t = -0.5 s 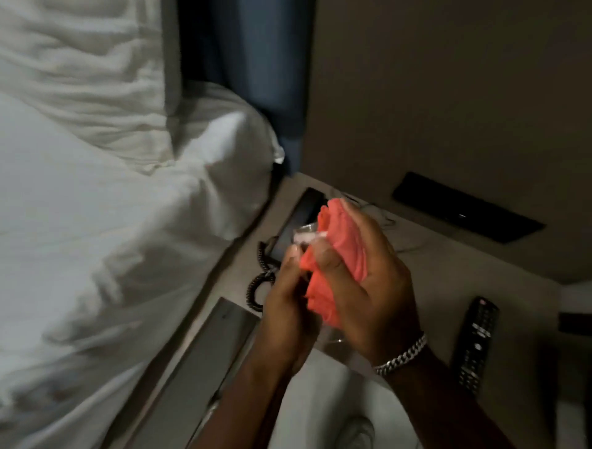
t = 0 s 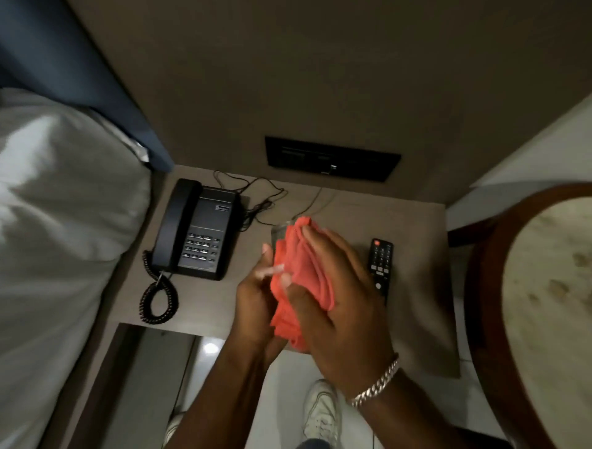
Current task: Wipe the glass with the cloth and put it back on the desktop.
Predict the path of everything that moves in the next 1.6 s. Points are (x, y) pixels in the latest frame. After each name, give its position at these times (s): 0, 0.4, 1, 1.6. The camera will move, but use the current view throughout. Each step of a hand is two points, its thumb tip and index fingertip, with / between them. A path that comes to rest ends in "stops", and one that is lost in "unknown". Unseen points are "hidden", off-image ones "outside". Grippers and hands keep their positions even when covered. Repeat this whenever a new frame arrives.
clear drinking glass: (280, 243) (300, 238) (299, 233) (309, 230)
coral pink cloth: (301, 278) (320, 274) (330, 277) (369, 296)
left hand: (279, 253)/(319, 255) (292, 232)/(317, 243) (307, 247)/(290, 223) (362, 288)/(369, 264)
right hand: (294, 273)/(308, 217) (316, 274)/(321, 238) (330, 279)/(334, 246) (378, 310)/(407, 249)

